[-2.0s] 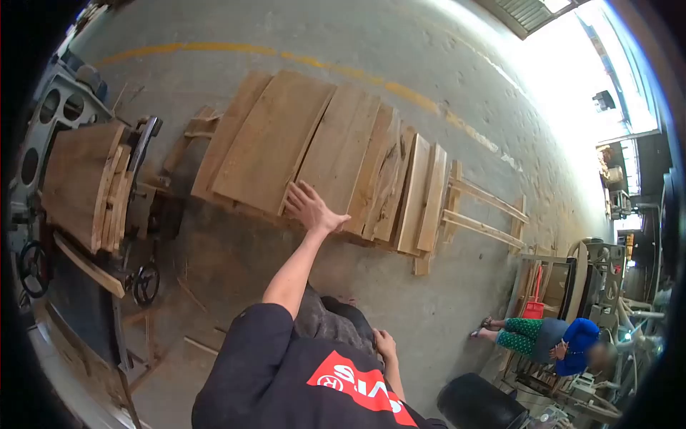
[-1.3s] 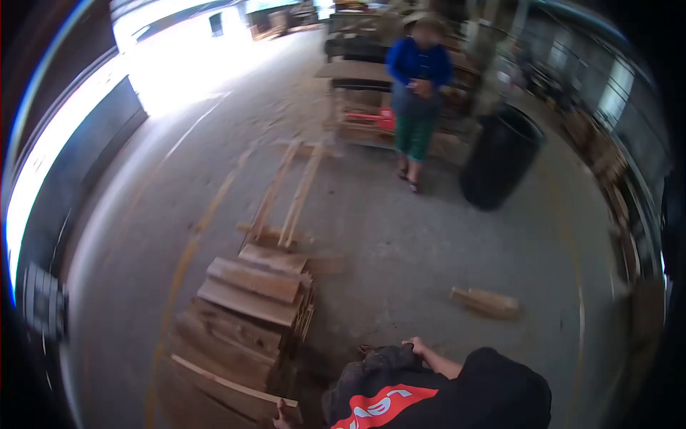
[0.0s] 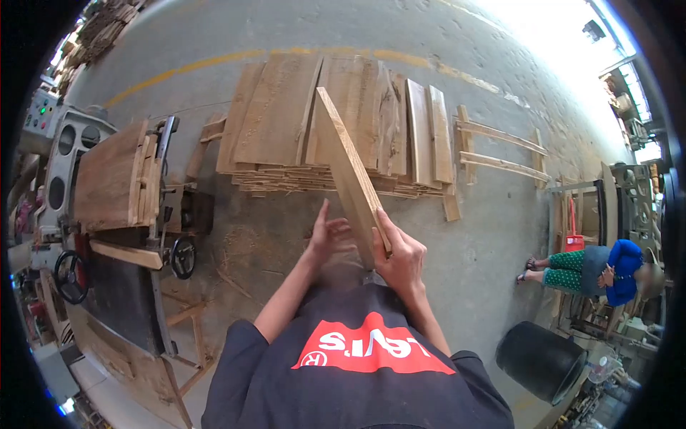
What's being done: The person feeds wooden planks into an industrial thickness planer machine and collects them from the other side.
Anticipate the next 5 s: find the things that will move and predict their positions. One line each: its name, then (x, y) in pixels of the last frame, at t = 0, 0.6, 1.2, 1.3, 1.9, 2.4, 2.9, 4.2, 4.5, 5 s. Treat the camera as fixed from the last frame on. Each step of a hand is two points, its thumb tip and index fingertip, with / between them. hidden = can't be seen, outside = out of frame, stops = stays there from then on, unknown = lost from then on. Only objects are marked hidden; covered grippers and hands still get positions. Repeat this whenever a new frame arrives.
wide light wooden plank: (349, 177) (350, 187) (283, 198) (260, 211) (166, 314) (139, 306) hidden hidden hidden hidden
left hand: (326, 200)/(349, 220) (324, 174)/(344, 174) (295, 257)/(267, 238) (269, 284)/(242, 265) (178, 345)/(171, 348) (182, 328)/(146, 333) (179, 269)/(138, 255) (172, 245)/(140, 219) (170, 242)/(139, 217) (164, 240)/(136, 216)
right hand: (379, 231)/(384, 209) (392, 241)/(394, 230) (319, 246)/(310, 254) (300, 255)/(295, 264) (179, 311)/(196, 305) (137, 297)/(129, 285) (140, 254)/(138, 245) (145, 278)/(144, 270) (142, 281)/(140, 273) (137, 285)/(134, 278)

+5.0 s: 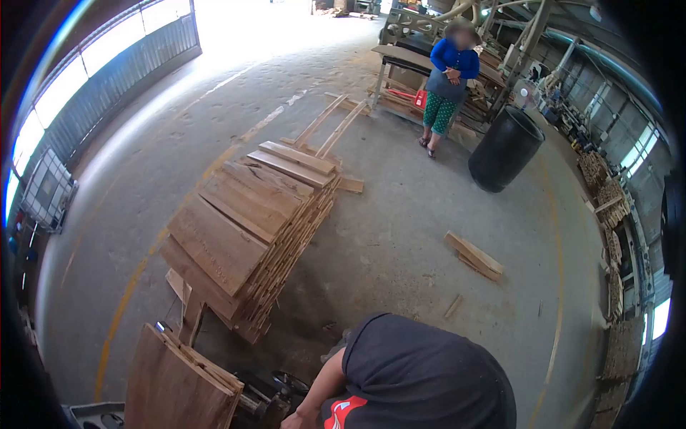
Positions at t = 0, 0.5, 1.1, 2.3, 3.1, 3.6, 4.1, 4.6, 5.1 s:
long wooden guide fence: hidden hidden outside (258, 423) hidden hidden (304, 400) (258, 413) (245, 423)
left hand: (266, 392)/(226, 405) (264, 411)/(229, 428) outside outside (268, 396)/(237, 402) (272, 361)/(241, 369) (272, 365)/(247, 381) (347, 419)/outside (340, 415)/outside
right hand: outside outside outside (301, 422)/outside outside outside (301, 391)/(302, 385) (277, 412)/(268, 402) (282, 413)/(261, 412)

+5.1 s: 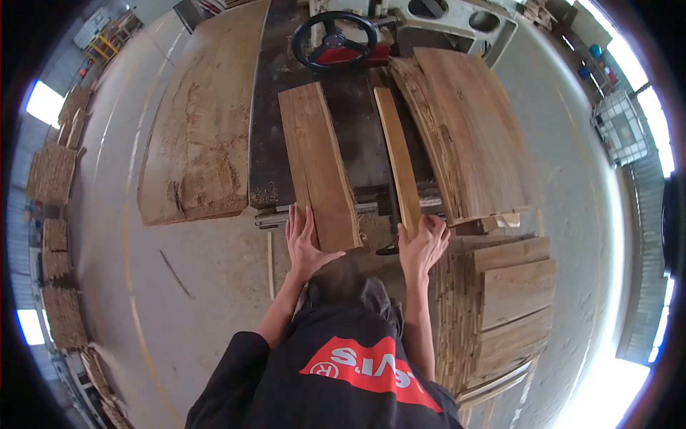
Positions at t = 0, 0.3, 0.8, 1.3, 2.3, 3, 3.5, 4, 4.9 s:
wide light wooden plank: outside outside outside outside outside outside outside outside (219, 49)
narrow cracked brown plank: (318, 163) (338, 158) (353, 140) (348, 124) (340, 72) (343, 67) stops
long wooden guide fence: (399, 159) (393, 167) (392, 175) (392, 175) (392, 175) (390, 172) (386, 167) (394, 169) (428, 192)
left hand: (341, 251)/(309, 205) (345, 246)/(318, 196) (356, 229)/(328, 179) (356, 208)/(327, 159) (351, 146)/(325, 105) (344, 126)/(321, 102) (345, 128)/(325, 108) (344, 128)/(324, 107) (244, 103)/(207, 99)
right hand: (404, 227)/(425, 216) (389, 216)/(411, 200) (351, 189)/(369, 170) (352, 166)/(368, 150) (347, 110)/(359, 99) (391, 180)/(418, 160) (390, 192)/(420, 180) stops

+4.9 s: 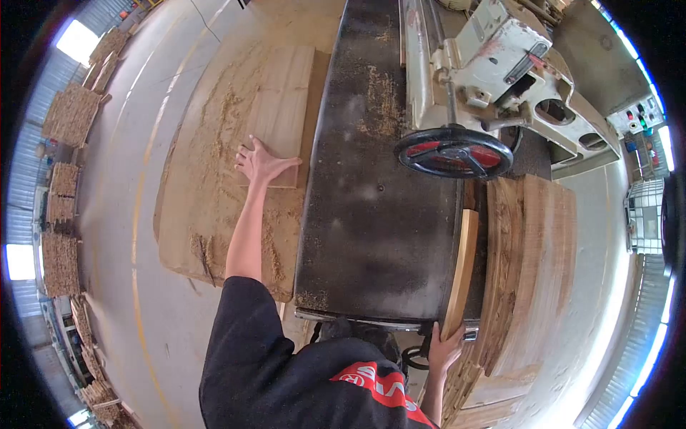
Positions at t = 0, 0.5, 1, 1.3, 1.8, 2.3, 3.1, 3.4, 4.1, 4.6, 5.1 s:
wide light wooden plank: (279, 113) (273, 225) (306, 328) (338, 331) (404, 296) (427, 271) (427, 195) (423, 184) (425, 168) hidden hidden
narrow cracked brown plank: (460, 228) (460, 228) (460, 228) (460, 228) (460, 228) (460, 228) (460, 228) (460, 228) (295, 115) (329, 235) (385, 315)
long wooden guide fence: (462, 277) (461, 252) (462, 237) (456, 238) (445, 228) (439, 228) (425, 233) (432, 241) (457, 269) (453, 247) (442, 235)
left hand: (299, 160)/(249, 136) (251, 244)/(296, 218) (282, 351)/(313, 328) (338, 376)/(326, 338) (399, 356)/(378, 329) (402, 353)/(402, 324) (424, 268)/(420, 227) (427, 245)/(404, 206) (296, 151)/(263, 128) (321, 241)/(298, 224) (372, 331)/(344, 309)

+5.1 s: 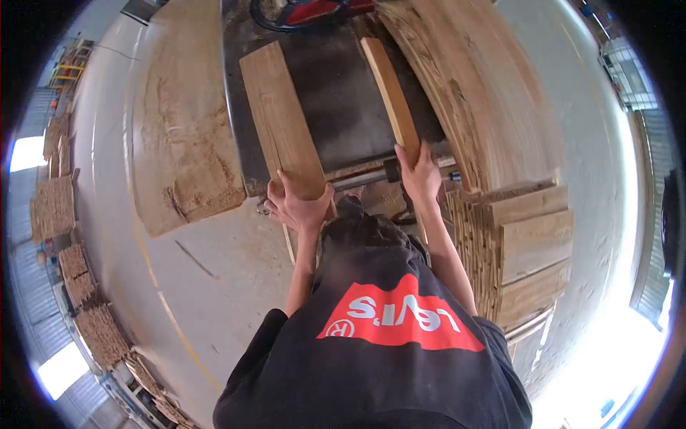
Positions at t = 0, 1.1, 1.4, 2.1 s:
narrow cracked brown plank: (284, 127) (359, 59) (347, 37) (439, 112)
long wooden guide fence: (394, 105) (393, 98) (391, 96) (409, 156)
left hand: (326, 188)/(280, 170) (370, 142)/(349, 87) (360, 111)/(341, 60) (414, 140)/(425, 92)

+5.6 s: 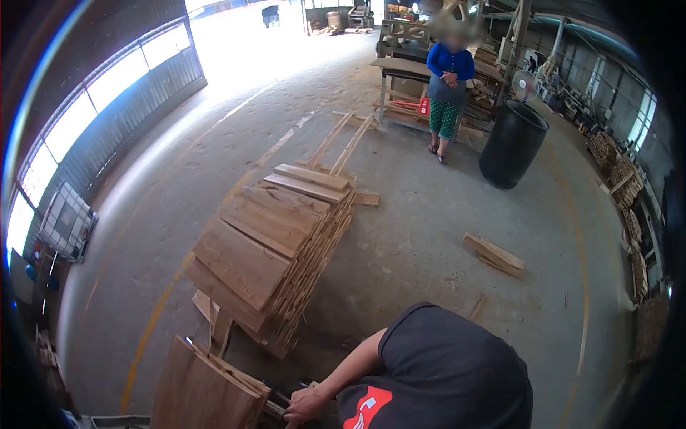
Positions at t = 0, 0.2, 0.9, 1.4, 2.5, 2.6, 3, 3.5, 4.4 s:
long wooden guide fence: hidden (291, 428) outside outside outside outside outside outside outside

